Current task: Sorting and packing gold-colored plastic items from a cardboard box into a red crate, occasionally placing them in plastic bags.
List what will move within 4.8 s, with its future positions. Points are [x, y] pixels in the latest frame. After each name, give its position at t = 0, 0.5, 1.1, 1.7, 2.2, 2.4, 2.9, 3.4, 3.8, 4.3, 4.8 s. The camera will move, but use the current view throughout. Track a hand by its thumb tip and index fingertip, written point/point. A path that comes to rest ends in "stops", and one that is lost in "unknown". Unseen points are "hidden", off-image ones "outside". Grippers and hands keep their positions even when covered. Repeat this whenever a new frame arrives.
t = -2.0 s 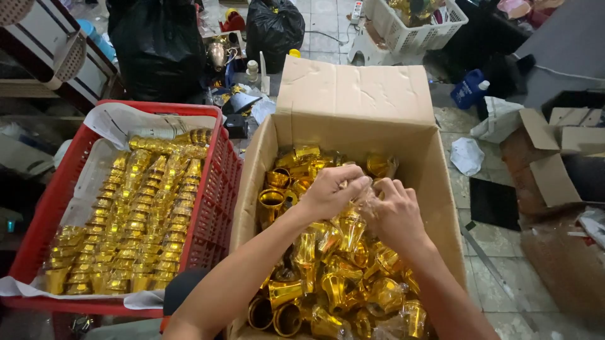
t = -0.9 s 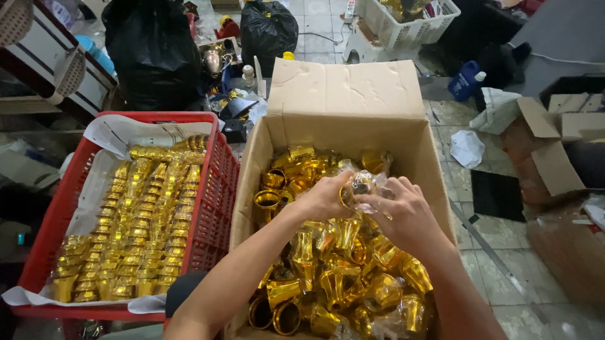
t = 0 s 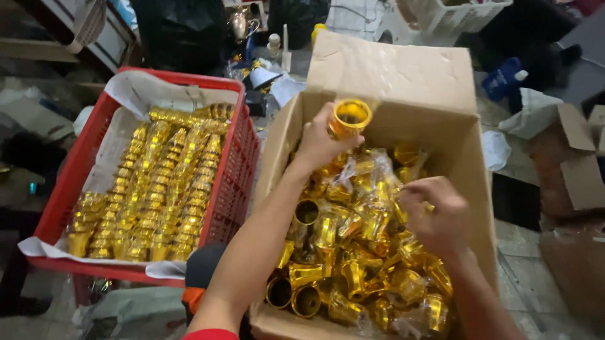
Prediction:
stack of gold cups in clear plastic sleeve: [349, 120] [341, 114] [362, 142] [372, 162] [380, 167] [383, 168] [391, 177] [399, 187] [400, 194] [399, 191] [401, 197]
gold plastic cup: [306, 213] [302, 212] [473, 172] [432, 168] [434, 159] [430, 165] [430, 173] [434, 179] [435, 185] [428, 176] [413, 195]
left hand: [365, 139]/[348, 112] [354, 132]/[336, 103] [357, 165]/[360, 127] [361, 179]/[375, 147] [367, 187]/[380, 153] [372, 191]/[385, 157] [374, 203]/[391, 172] [386, 210]/[395, 176] [390, 221]/[403, 181] [391, 217]/[404, 182] [387, 224]/[400, 181]
right hand: [403, 194]/[403, 192] [299, 228]/[302, 200] [479, 206]/[498, 152] [450, 168]/[445, 172] [461, 167]/[431, 160] [407, 193]/[421, 177] [427, 176]/[430, 182] [432, 166]/[436, 164] [433, 174]/[430, 174] [422, 197]/[418, 196] [427, 191]/[431, 208]

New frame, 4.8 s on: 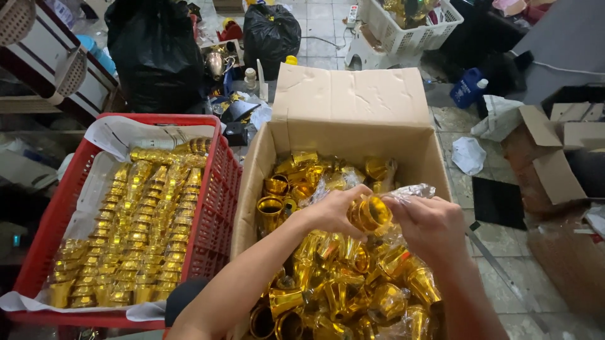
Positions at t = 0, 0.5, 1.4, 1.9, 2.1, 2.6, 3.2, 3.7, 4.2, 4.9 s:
stack of gold cups in clear plastic sleeve: [369, 213] [313, 141] [317, 142] [346, 169] [350, 176] [357, 182] [367, 191] [370, 192] [362, 172] [303, 133]
gold plastic cup: hidden hidden [309, 222] [445, 167] [438, 166] [405, 182] [393, 183] [386, 182] [365, 154] hidden
left hand: [359, 241]/[369, 198] [330, 162]/[316, 134] [326, 167]/[310, 133] [323, 191]/[340, 157] [332, 195]/[343, 164] [335, 202]/[351, 171] [353, 217]/[362, 184] [357, 221]/[365, 181] [360, 211]/[359, 169] [318, 154]/[291, 125]
right hand: [389, 205]/[396, 221] [391, 189]/[389, 191] [300, 235]/[302, 223] [468, 160]/[454, 151] [459, 161]/[442, 154] [422, 172]/[402, 177] [388, 192]/[394, 195] [395, 191]/[399, 186] [428, 178]/[424, 163] [298, 217]/[294, 200]

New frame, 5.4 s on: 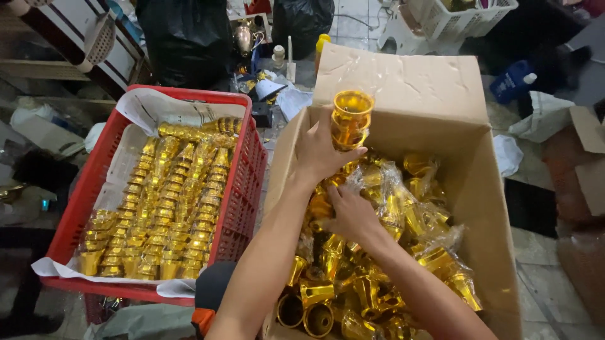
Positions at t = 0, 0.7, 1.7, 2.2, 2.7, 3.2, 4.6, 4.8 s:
stack of gold cups in clear plastic sleeve: [351, 120] [388, 154] [412, 183] [413, 186] [414, 187] [416, 194] [397, 199] [394, 197]
gold plastic cup: [321, 206] [480, 164] [448, 182] [446, 177] [445, 181] [431, 190] [405, 195] hidden
left hand: [360, 150]/[336, 112] [377, 188]/[376, 148] [381, 203]/[396, 171] [397, 215]/[402, 176] [386, 209]/[399, 175] [417, 217]/[418, 171] [397, 181]/[393, 182] [400, 178]/[404, 172]
right hand: [323, 228]/[330, 194] [473, 178]/[487, 170] [468, 176]/[452, 176] [440, 190]/[451, 177] [438, 185]/[450, 178] [434, 187]/[438, 183] [422, 211]/[422, 200] [415, 210]/[416, 204]

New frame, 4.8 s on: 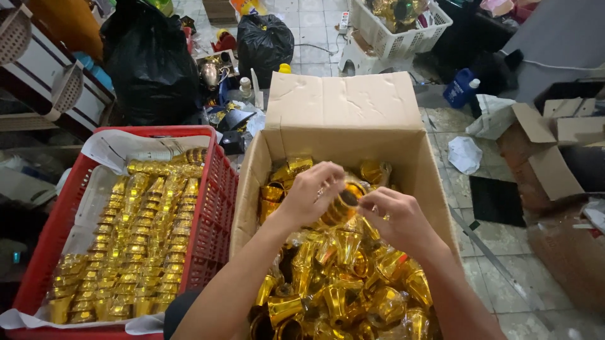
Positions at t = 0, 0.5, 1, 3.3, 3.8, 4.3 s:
stack of gold cups in clear plastic sleeve: [340, 203] [366, 210] [365, 210] [157, 153] [160, 156] [164, 158]
left hand: [342, 185]/[346, 179] [361, 236]/[373, 183] [366, 226]/[372, 193] [164, 147]/[146, 142] [179, 162]/[149, 145] [170, 152]/[140, 149]
right hand: [361, 213]/[360, 208] [374, 202]/[377, 201] [375, 201]/[382, 195] unknown

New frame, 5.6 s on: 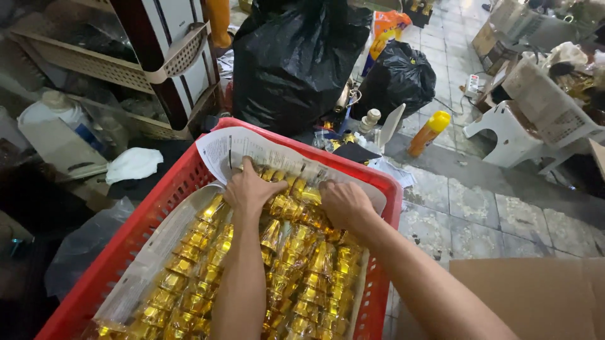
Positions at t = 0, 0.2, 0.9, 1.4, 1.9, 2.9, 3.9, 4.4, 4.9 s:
left hand: [291, 176]/[248, 162] [292, 172]/[246, 156] [296, 176]/[255, 154] [293, 173]/[255, 156] [291, 173]/[258, 160] [276, 178]/[254, 175] [342, 242]/[321, 221] outside outside/[511, 322]
right hand: [338, 213]/[335, 200] [331, 212]/[330, 184] [332, 209]/[334, 185] [335, 205]/[336, 181] [329, 214]/[327, 190] [293, 223]/[303, 200] unknown

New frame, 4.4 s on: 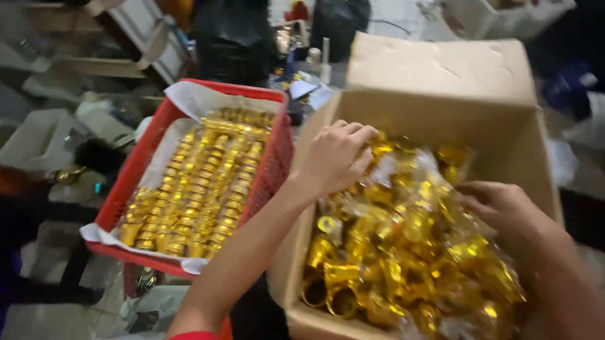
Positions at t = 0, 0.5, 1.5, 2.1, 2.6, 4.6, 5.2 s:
gold cup in clear plastic bag: [425, 189] [425, 189] [425, 189] [449, 166] [449, 182] [440, 165] [436, 169]
left hand: [368, 153]/[371, 140] [348, 168]/[347, 154] [375, 172]/[372, 171] [440, 192]/[418, 151] [441, 192]/[452, 165] [392, 170]/[411, 144] [395, 171]/[410, 148]
right hand: [465, 204]/[456, 194] [449, 211]/[454, 192] [429, 170]/[449, 159] [461, 151]/[462, 164] [445, 178]/[446, 157] [483, 176]/[480, 184] [454, 184]/[462, 176]

